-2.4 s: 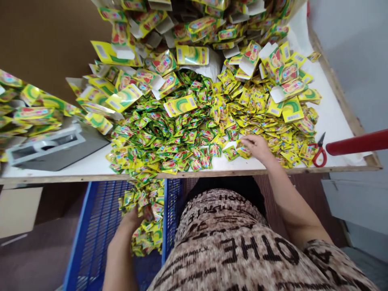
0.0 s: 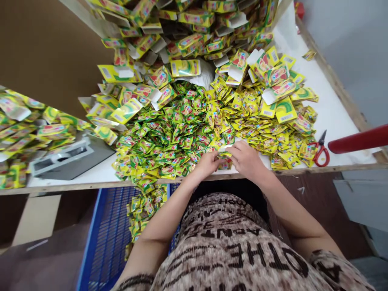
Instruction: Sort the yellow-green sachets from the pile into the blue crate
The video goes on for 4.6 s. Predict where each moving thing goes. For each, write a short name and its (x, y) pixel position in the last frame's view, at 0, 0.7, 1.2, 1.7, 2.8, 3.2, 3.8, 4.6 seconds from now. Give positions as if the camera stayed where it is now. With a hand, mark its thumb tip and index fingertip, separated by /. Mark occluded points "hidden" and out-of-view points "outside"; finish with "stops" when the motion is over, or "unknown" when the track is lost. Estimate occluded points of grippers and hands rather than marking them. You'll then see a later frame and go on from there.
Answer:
small yellow-green carton: (224, 160) (225, 166) (226, 167) (225, 163) (158, 204) hidden hidden hidden
bunch of yellow-green sachets: hidden hidden hidden hidden (231, 145) (217, 145) (226, 148) (209, 162)
left hand: (226, 160)/(221, 163) (225, 167)/(227, 164) (226, 169)/(227, 161) (222, 161)/(223, 155) (155, 198)/(155, 193) (129, 213)/(128, 214) (215, 157)/(218, 155) (188, 158)/(191, 154)
right hand: (231, 154)/(225, 155) (223, 168)/(223, 168) (229, 166)/(228, 163) (226, 161)/(224, 156) (223, 144)/(228, 141) (213, 146)/(218, 142) (223, 149)/(225, 145) (207, 167)/(209, 162)

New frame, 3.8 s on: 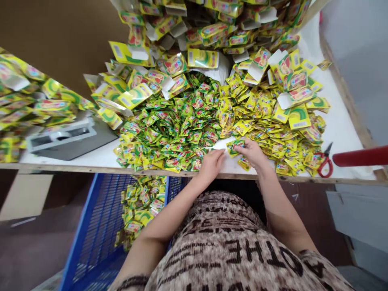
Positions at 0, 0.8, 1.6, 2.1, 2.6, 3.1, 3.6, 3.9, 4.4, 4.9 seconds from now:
small yellow-green carton: (135, 96) (135, 96) (167, 108) (225, 158) (224, 160) (224, 163) stops
bunch of yellow-green sachets: (235, 147) (215, 159) (231, 150) (233, 150) (230, 153) (225, 158) hidden hidden hidden hidden
left hand: (222, 155)/(224, 154) (196, 153)/(200, 149) (164, 113)/(163, 109) (223, 157)/(221, 156) (230, 163)/(228, 157) (229, 164)/(228, 157) (230, 164)/(228, 157) (223, 157)/(228, 156) (224, 155)/(224, 149) (226, 164)/(226, 157)
right hand: (232, 148)/(233, 144) (213, 164)/(215, 159) (227, 152)/(229, 148) (232, 154)/(230, 151) (232, 155)/(227, 152) (226, 161)/(226, 159) (227, 162)/(227, 159) (234, 157)/(233, 155) (228, 154)/(226, 153) (242, 158)/(239, 154)

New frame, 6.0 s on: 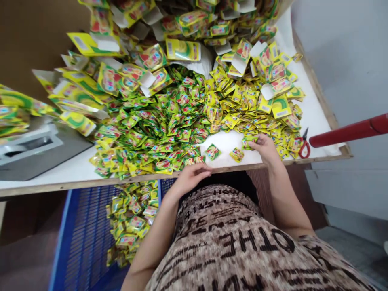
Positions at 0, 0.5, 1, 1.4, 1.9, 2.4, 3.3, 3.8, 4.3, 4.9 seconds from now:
small yellow-green carton: (134, 74) (134, 74) (134, 74) (123, 74) (224, 150) (227, 150) (227, 156) stops
bunch of yellow-green sachets: (250, 142) (242, 152) (238, 153) (233, 161) (236, 134) (235, 141) (229, 148) hidden hidden hidden
left hand: (211, 172)/(213, 171) (232, 151)/(236, 149) (201, 110)/(203, 105) (131, 82)/(135, 68) (231, 156)/(225, 148) (235, 154)/(226, 147) (233, 157)/(229, 154) (232, 157)/(230, 154) (227, 158)/(228, 152) (226, 147)/(226, 147)
right hand: (246, 144)/(251, 140) (238, 151)/(244, 151) (235, 155)/(235, 148) (234, 164)/(232, 161) (235, 137)/(233, 133) (237, 140)/(234, 138) (229, 148)/(230, 148) (230, 152)/(229, 155) (229, 155)/(232, 154) (227, 149)/(226, 147)

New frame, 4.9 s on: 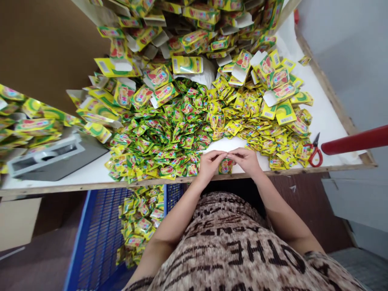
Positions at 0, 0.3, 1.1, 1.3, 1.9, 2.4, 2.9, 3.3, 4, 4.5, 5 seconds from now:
small yellow-green carton: (165, 94) (165, 94) (165, 94) (165, 94) (165, 92) (222, 158) (226, 160) (229, 163) (224, 165) stops
bunch of yellow-green sachets: hidden hidden (214, 159) (220, 157) (231, 129) (240, 147) (238, 143) (232, 155) hidden hidden hidden
left hand: (226, 155)/(227, 154) (226, 164)/(227, 158) unknown
right hand: (227, 156)/(227, 155) (229, 162)/(227, 159) (212, 166)/(209, 159) (217, 157)/(217, 153) (233, 133)/(234, 129) (236, 149)/(240, 144) (235, 145)/(238, 140) (232, 156)/(229, 155) (230, 159)/(230, 158) (225, 156)/(224, 153) (229, 149)/(227, 149)

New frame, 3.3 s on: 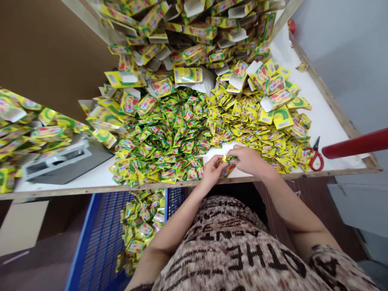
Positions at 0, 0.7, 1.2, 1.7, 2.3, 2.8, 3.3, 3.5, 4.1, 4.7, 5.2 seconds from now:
small yellow-green carton: (146, 104) (146, 104) (146, 104) (146, 104) (146, 104) (146, 104) (146, 104) (146, 104) (142, 106) (224, 159) (225, 163)
bunch of yellow-green sachets: hidden hidden hidden hidden (220, 144) (229, 159) (233, 162) (229, 164) (227, 163) (231, 151) (229, 159)
left hand: (230, 164)/(227, 159) (221, 165)/(224, 161) (221, 159)/(221, 155) (226, 166)/(226, 161) (149, 223)/(145, 221) (220, 157)/(223, 154) (229, 164)/(227, 159) (227, 161)/(226, 156) (160, 105)/(141, 104) (229, 164)/(223, 155) (229, 166)/(223, 159)
right hand: (231, 160)/(228, 159) (228, 163)/(229, 162) (223, 160)/(223, 158) (227, 153)/(226, 153) (220, 141)/(226, 142) (232, 159)/(236, 158) (232, 163)/(234, 158) (228, 161)/(235, 162) (226, 175)/(225, 174) (225, 150)/(225, 149) (229, 158)/(228, 160)

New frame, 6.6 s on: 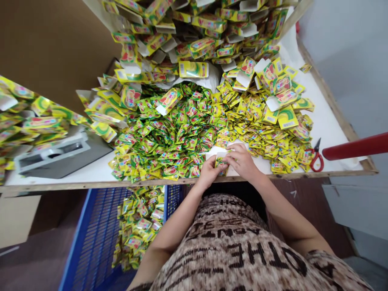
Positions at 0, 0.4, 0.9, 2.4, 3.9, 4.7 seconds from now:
small yellow-green carton: (169, 100) (169, 100) (169, 100) (169, 100) (169, 98) (186, 123)
bunch of yellow-green sachets: hidden hidden hidden (229, 153) (229, 157) (235, 162)
left hand: (228, 166)/(226, 160) (223, 162)/(226, 158) (220, 157)/(220, 153) (141, 216)/(140, 216) (165, 108)/(156, 100) (187, 135)/(182, 115)
right hand: (224, 159)/(224, 160) (230, 157)/(228, 156) (225, 156)/(223, 156) (228, 153)/(226, 147) (232, 160)/(224, 158) (240, 160)/(233, 161)

